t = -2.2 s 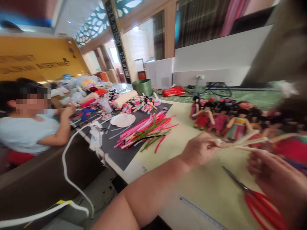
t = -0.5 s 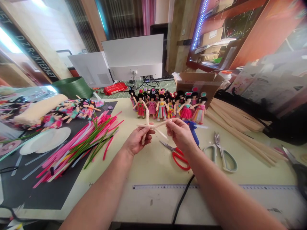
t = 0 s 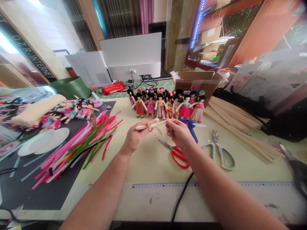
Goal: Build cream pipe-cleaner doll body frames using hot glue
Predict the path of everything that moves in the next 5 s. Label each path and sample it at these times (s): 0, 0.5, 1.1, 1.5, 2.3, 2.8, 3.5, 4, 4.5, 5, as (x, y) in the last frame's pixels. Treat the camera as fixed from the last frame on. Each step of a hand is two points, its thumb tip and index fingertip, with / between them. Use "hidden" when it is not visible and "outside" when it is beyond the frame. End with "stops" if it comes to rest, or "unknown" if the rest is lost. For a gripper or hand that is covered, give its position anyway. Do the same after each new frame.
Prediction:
cream pipe-cleaner doll frame: (151, 125) (154, 124) (152, 122) (148, 128) (152, 125) (152, 124) (148, 126) (150, 124) (151, 125) (146, 142)
left hand: (152, 128)/(154, 124) (148, 128)/(145, 116) (136, 120)/(147, 129) (145, 124)/(152, 130) (151, 128)/(152, 124) (149, 127)/(149, 119) (148, 125)/(151, 127) (151, 127)/(153, 122) (142, 125)/(141, 117) (151, 128)/(153, 128)
right hand: (166, 120)/(168, 123) (168, 121)/(170, 121) (169, 118)/(171, 118) (166, 121)/(167, 120) (167, 119)/(169, 122) (168, 120)/(170, 121) (165, 120)/(166, 122) (166, 120)/(168, 124) (168, 121)/(169, 121) (158, 128)/(158, 129)

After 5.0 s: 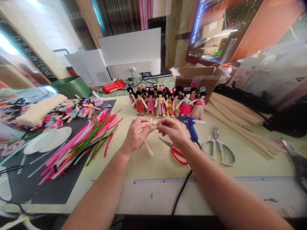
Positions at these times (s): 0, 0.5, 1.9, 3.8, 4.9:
left hand: (151, 125)/(154, 125) (154, 128)/(155, 130) (154, 131)/(155, 134) (153, 129)/(151, 136) (154, 129)/(157, 135)

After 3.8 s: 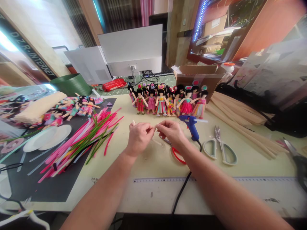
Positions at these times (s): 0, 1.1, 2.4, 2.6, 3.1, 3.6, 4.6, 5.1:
cream pipe-cleaner doll frame: (146, 137) (144, 143) (146, 141) (145, 136) (150, 140) (146, 134) (145, 134) (143, 142)
left hand: (154, 128)/(152, 134) (154, 128)/(157, 134) (155, 128)/(152, 131) (142, 118)/(140, 115) (156, 136)/(155, 138) (156, 127)/(154, 132) (137, 118)/(148, 119) (156, 131)/(155, 134)

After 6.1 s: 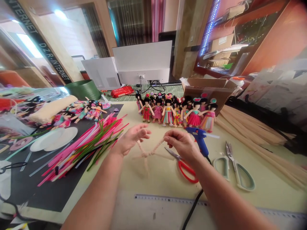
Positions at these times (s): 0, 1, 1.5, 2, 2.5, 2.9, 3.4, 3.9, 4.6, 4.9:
cream pipe-cleaner doll frame: (147, 154) (152, 157) (150, 154) (152, 147) (149, 133) (144, 131) stops
left hand: (146, 128)/(148, 126) (164, 141)/(161, 145) (160, 140)/(157, 143) (162, 140)/(160, 134) (161, 132)/(165, 134) (159, 132)/(157, 133) (161, 135)/(160, 134) (160, 134)/(159, 134) (163, 137)/(162, 137) (163, 139)/(162, 137)
right hand: (164, 137)/(165, 140) (163, 137)/(164, 139) (161, 137)/(161, 141) (166, 134)/(168, 139) (170, 131)/(170, 133) (164, 133)/(164, 137) (165, 133)/(165, 139) (164, 138)/(160, 133) (162, 138)/(162, 138) (162, 137)/(162, 140)

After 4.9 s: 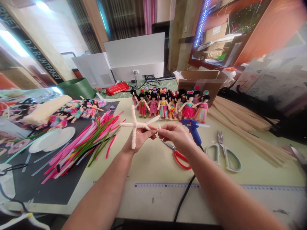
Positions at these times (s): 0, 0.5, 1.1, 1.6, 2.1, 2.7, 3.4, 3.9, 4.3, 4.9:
cream pipe-cleaner doll frame: (139, 125) (138, 125) (149, 121) (143, 126) (139, 126) (141, 128) (148, 124) (142, 130) (142, 130) (145, 132)
left hand: (158, 132)/(157, 130) (156, 130)/(155, 127) (149, 122)/(150, 131) (154, 126)/(152, 129) (156, 127)/(154, 128) (158, 130)/(157, 128) (153, 125)/(157, 127) (157, 127)/(157, 129) (157, 128)/(156, 127) (158, 131)/(157, 130)
right hand: (157, 130)/(158, 133) (159, 129)/(161, 133) (165, 123)/(168, 126) (157, 128)/(159, 131) (158, 126)/(160, 130) (160, 127)/(161, 131) (165, 123)/(167, 125) (160, 127)/(162, 130) (159, 125)/(162, 130) (160, 128)/(164, 132)

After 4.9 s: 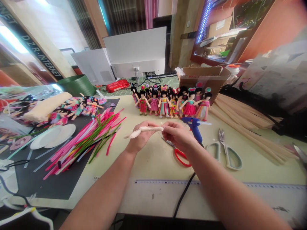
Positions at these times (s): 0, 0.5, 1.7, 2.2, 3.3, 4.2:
cream pipe-cleaner doll frame: (145, 129) (150, 119) (140, 124) (140, 124) stops
right hand: (160, 125)/(165, 130) (169, 118)/(170, 121) (160, 125)/(163, 131) (159, 127)/(162, 131) (159, 128)/(159, 131) (158, 125)/(161, 130)

